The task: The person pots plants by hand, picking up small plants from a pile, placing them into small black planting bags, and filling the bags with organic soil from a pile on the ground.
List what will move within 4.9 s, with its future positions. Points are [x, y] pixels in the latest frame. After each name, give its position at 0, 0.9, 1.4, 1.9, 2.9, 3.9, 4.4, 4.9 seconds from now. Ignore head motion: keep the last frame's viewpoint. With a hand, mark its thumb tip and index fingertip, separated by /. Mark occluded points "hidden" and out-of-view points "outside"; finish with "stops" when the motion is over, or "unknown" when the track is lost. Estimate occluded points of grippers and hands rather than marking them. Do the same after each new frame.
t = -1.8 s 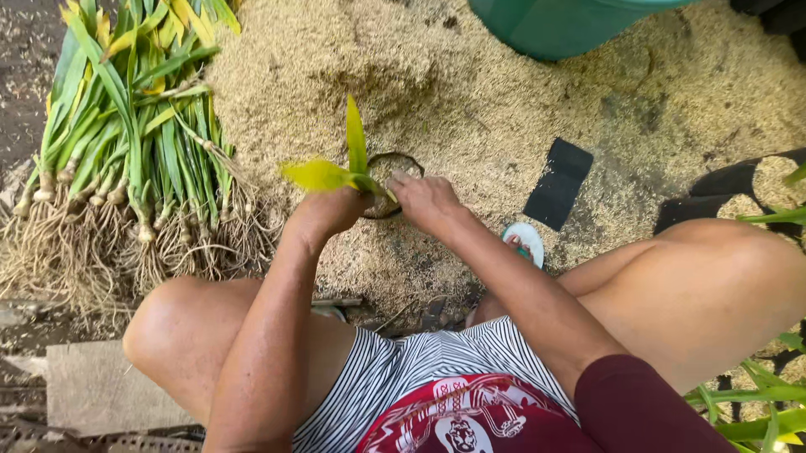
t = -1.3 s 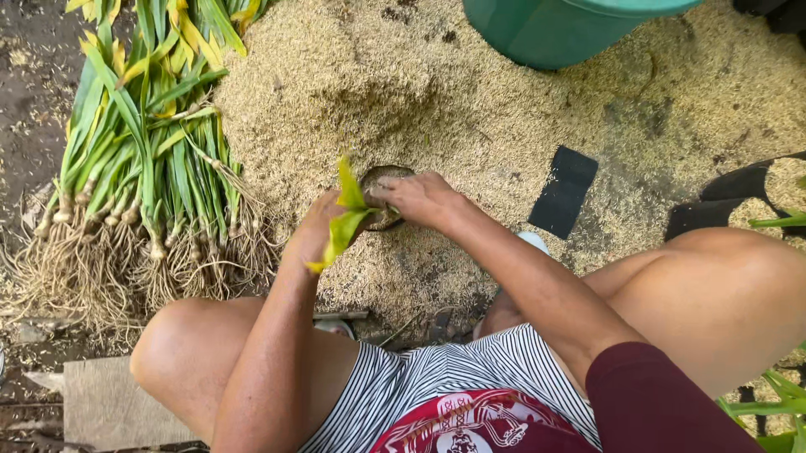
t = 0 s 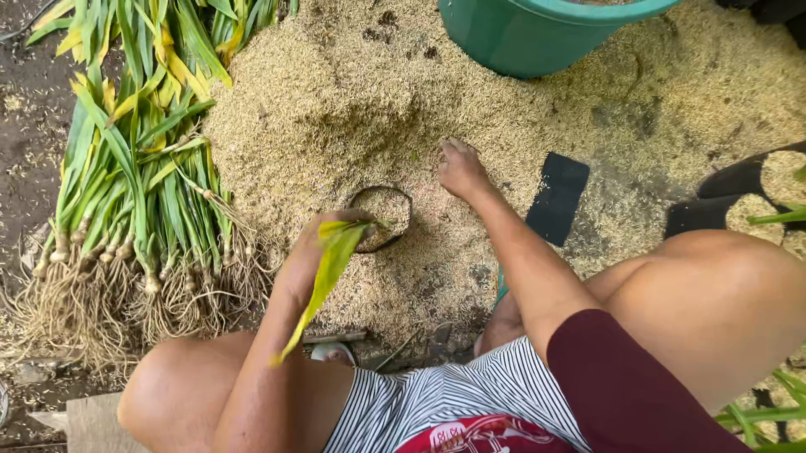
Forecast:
small black planting bag: [380, 219] [371, 219] [367, 227] [370, 232] [369, 222] [377, 219] stops
small plant with long yellow-green leaves: [340, 239] [327, 235] [328, 243] [330, 212] [336, 194] [317, 213] [314, 233] [368, 187]
left hand: [358, 219]/[375, 219] [364, 229]/[367, 212] [342, 221]/[367, 223] [362, 231]/[357, 230] [356, 218]/[361, 220] [359, 232]/[351, 237] [345, 221]/[345, 222] [337, 204]/[341, 219]
right hand: [438, 166]/[432, 146] [430, 198]/[382, 180] [415, 236]/[413, 209] [381, 214]/[368, 195] [404, 197]/[384, 193] [422, 231]/[419, 221] [418, 190]/[377, 176] [412, 209]/[393, 192]

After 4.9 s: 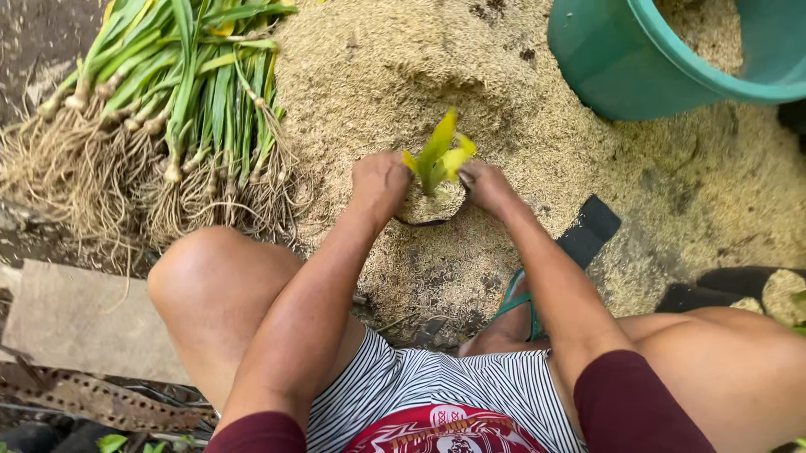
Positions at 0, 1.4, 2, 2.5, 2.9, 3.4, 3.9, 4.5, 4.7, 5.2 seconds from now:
small black planting bag: [429, 199] [445, 194] [441, 188] [440, 193] [441, 193] [437, 197] [434, 202] [440, 200] [446, 199] [430, 200]
small plant with long yellow-green leaves: [436, 161] [428, 194] [413, 163] [412, 168] [422, 177] [412, 228] [420, 214] [415, 220] [422, 227] [418, 213]
left hand: [402, 166]/[396, 182] [402, 231]/[428, 202] [427, 213]/[425, 189] [411, 173]/[408, 170] [456, 177]/[453, 167] [430, 180]/[436, 168] [431, 179]/[434, 169] [442, 187]/[446, 175] [444, 182]/[451, 171] [419, 190]/[428, 173]
right hand: [468, 199]/[455, 176] [475, 227]/[446, 217] [476, 224]/[443, 207] [488, 187]/[479, 178] [464, 170]/[452, 167] [457, 169]/[445, 165] [473, 182]/[465, 185] [467, 179]/[455, 183] [479, 182]/[468, 186] [458, 192]/[456, 183]

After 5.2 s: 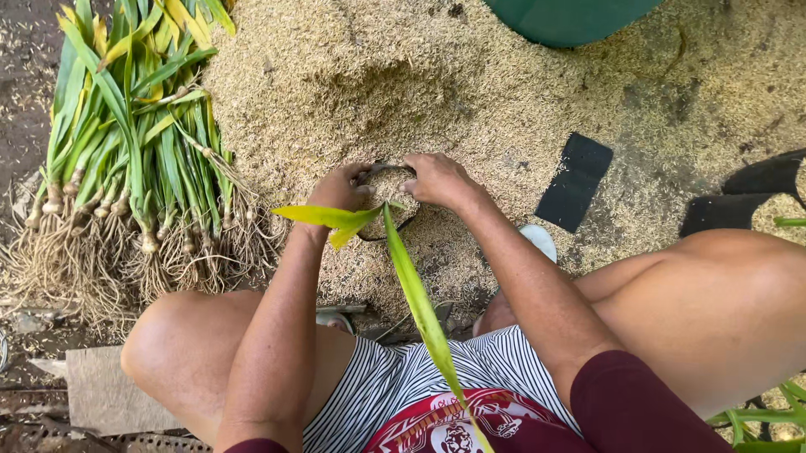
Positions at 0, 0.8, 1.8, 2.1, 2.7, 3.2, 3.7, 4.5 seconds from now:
small plant with long yellow-green leaves: [378, 219] [385, 207] [393, 189] [395, 189] [409, 212] [407, 207] [408, 196] [425, 184]
left hand: [371, 196]/[377, 176] [370, 201]/[369, 194] [371, 197]/[364, 178] [373, 204]/[378, 188] [387, 205]/[386, 192] [376, 194]/[376, 180] [383, 180]/[381, 162] [388, 192]/[383, 174]
right hand: [410, 187]/[408, 178] [407, 193]/[394, 176] [411, 179]/[413, 189] [402, 182]/[402, 188] [399, 176]/[398, 186] [416, 167]/[410, 171] [404, 158]/[399, 169] [400, 155]/[405, 168]

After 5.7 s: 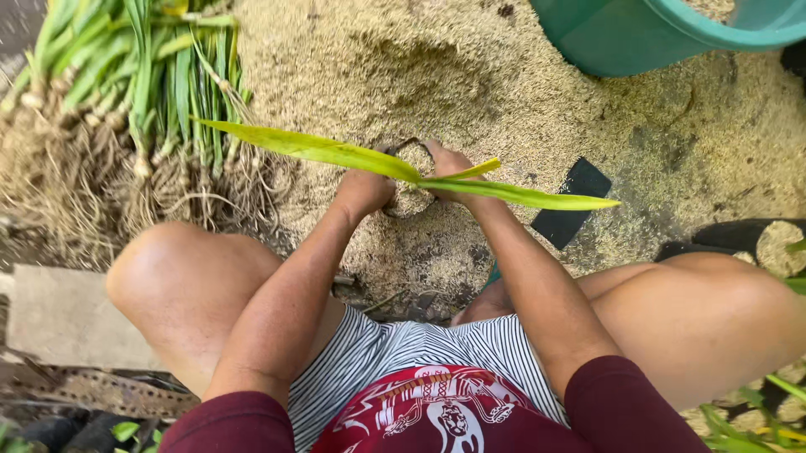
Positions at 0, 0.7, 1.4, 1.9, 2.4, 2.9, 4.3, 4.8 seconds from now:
left hand: [400, 193]/[390, 168] [378, 199]/[375, 210] [379, 198]/[374, 206] [401, 227]/[390, 194] [380, 186]/[375, 166] [376, 171]/[382, 160] [385, 202]/[372, 195] [378, 199]/[369, 201]
right hand: [428, 190]/[422, 158] [403, 209]/[430, 143] [418, 191]/[433, 154] [406, 226]/[411, 192] [427, 202]/[418, 177] [424, 183]/[396, 158] [444, 169]/[437, 157] [421, 194]/[428, 183]

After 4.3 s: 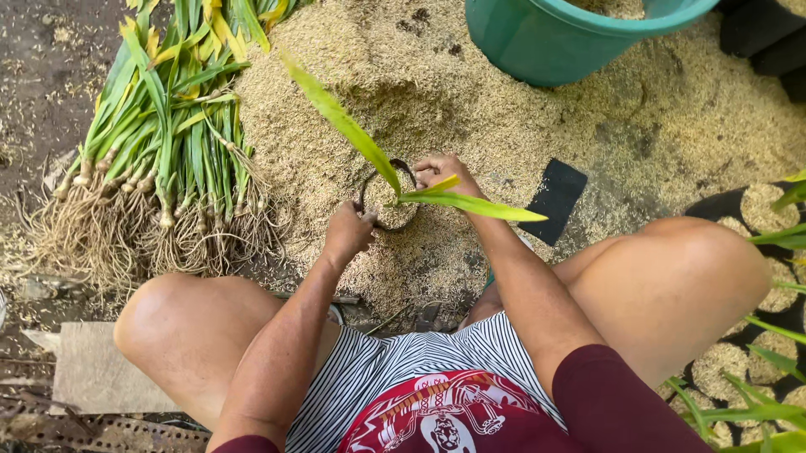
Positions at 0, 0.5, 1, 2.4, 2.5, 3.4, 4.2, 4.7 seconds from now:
small plant with long yellow-green leaves: [402, 191] [396, 194] [404, 186] [408, 183] [409, 184] [418, 191] [410, 203] [419, 201]
left hand: [375, 216]/[365, 214] [367, 212]/[360, 216] [373, 225]/[369, 232] [372, 216]/[369, 232] [365, 196]/[359, 207] [389, 175]/[394, 170] [369, 185]/[374, 187] [388, 204]/[377, 186]
right hand: [423, 179]/[416, 171] [401, 198]/[405, 189] [394, 245]/[367, 231] [406, 228]/[388, 216] [414, 207]/[399, 204] [398, 178]/[409, 170] [409, 182]/[414, 197] [396, 195]/[401, 176]

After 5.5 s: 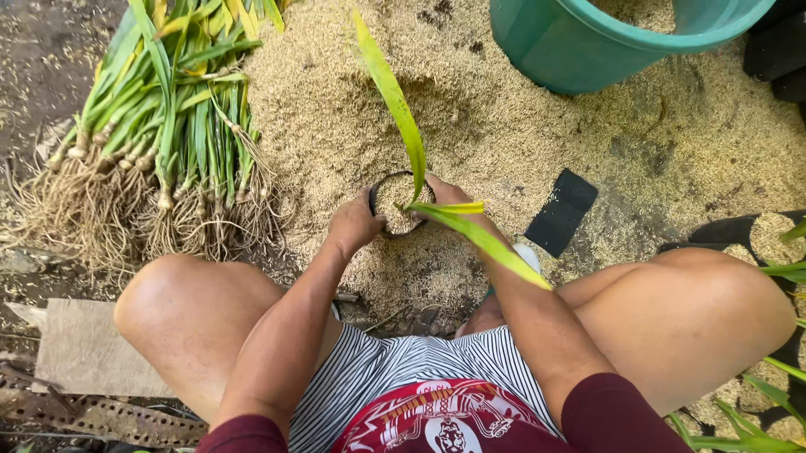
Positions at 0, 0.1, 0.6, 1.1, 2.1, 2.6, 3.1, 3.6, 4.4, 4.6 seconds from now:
left hand: [385, 220]/[368, 196] [379, 214]/[370, 198] [387, 198]/[382, 186] [401, 200]/[391, 184] [390, 221]/[380, 196] [395, 191]/[394, 182] [402, 189]/[401, 182] [396, 191]/[398, 187] [372, 193]/[365, 190] [371, 189]/[367, 187]
right hand: [406, 215]/[417, 170] [409, 208]/[420, 174] [418, 191]/[418, 187] [407, 196]/[413, 180] [415, 210]/[416, 186] [412, 185]/[419, 197] [404, 184]/[414, 192] [452, 183]/[451, 181] [444, 200]/[434, 197] [439, 180]/[438, 169]

